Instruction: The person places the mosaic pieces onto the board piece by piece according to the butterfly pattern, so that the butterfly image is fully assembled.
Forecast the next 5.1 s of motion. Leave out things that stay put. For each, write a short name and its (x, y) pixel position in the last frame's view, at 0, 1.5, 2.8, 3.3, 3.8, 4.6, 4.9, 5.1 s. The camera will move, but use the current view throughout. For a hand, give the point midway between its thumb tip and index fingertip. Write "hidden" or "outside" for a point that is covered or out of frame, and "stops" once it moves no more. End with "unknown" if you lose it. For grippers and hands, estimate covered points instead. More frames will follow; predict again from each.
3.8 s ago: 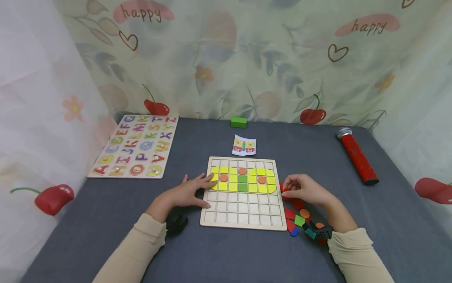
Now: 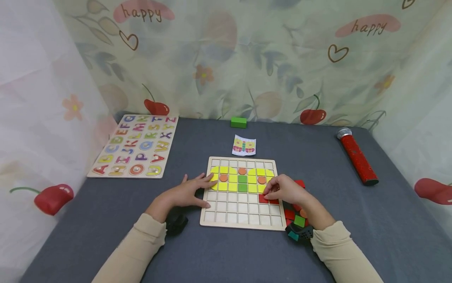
red square tile: (300, 184) (299, 184) (253, 198) stops
green square tile: (299, 221) (299, 221) (299, 221) (299, 221) (299, 221) (300, 221) (300, 214) (291, 206)
right hand: (263, 195) (298, 180) (254, 193) (257, 193) (289, 201) (296, 218) (296, 209) (288, 201)

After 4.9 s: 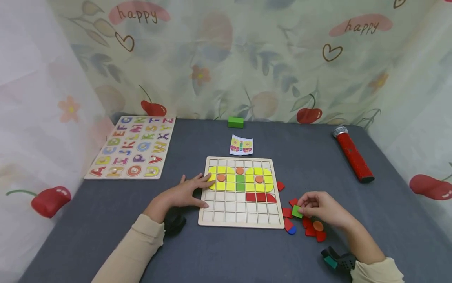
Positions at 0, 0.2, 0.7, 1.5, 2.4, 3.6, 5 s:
green square tile: (297, 211) (288, 204) (263, 192) (241, 196) stops
red square tile: (294, 202) (294, 202) (294, 202) (294, 202) (294, 202) (290, 197) (230, 195)
right hand: (293, 207) (286, 200) (262, 188) (241, 191) (276, 194) (285, 192) (230, 192)

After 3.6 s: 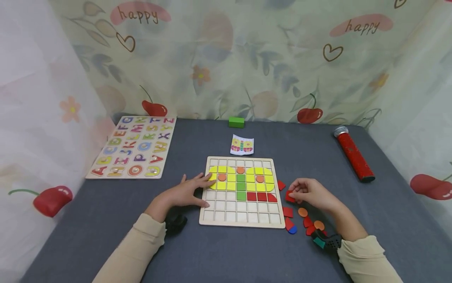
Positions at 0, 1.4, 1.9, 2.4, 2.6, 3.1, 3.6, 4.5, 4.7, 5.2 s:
red square tile: (291, 197) (231, 195) stops
red square tile: (288, 212) (288, 212) (288, 212) (288, 212) (288, 212) (288, 211) (288, 210) (236, 191) (225, 193) (221, 195)
right hand: (286, 192) (231, 191) (237, 193) (261, 198) (273, 202) (284, 209) (284, 203) (234, 186) (225, 187) (221, 192)

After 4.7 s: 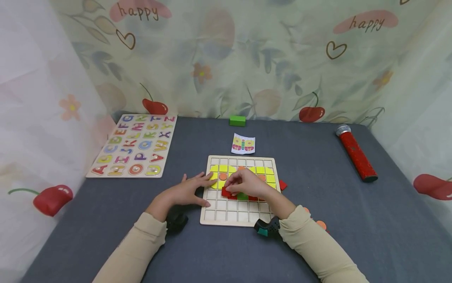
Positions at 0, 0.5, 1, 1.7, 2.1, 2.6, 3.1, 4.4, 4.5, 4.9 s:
red quarter-circle tile: (283, 185) (283, 185) (283, 185) (283, 185) (282, 185) (285, 184) (266, 181) (212, 195) stops
right hand: (226, 187) (222, 191) (226, 189) (267, 178) (279, 179) (282, 182) (266, 177) (213, 189) stops

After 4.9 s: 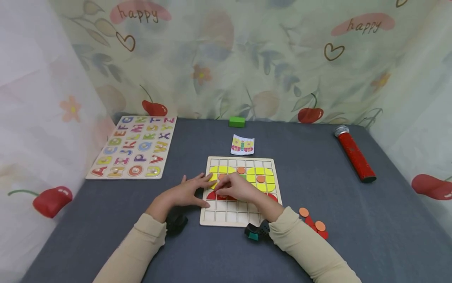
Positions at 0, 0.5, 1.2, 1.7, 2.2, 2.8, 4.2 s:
red quarter-circle tile: (290, 225) (290, 225) (290, 225) (291, 225) (285, 213) (233, 198) (211, 205)
right hand: (216, 190) (249, 192) (283, 214) (286, 221) (280, 209) (231, 194) (211, 199)

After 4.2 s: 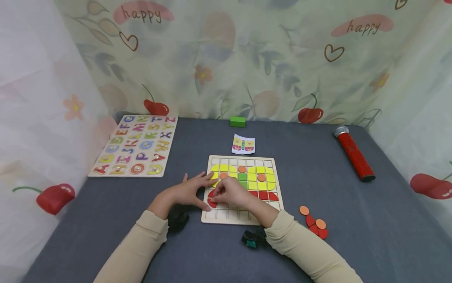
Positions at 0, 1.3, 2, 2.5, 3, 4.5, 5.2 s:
orange round tile: (304, 210) (304, 210) (304, 210) (305, 211) (284, 200) (222, 202) (222, 204)
right hand: (213, 197) (272, 190) (298, 199) (301, 208) (281, 196) (221, 199) (223, 200)

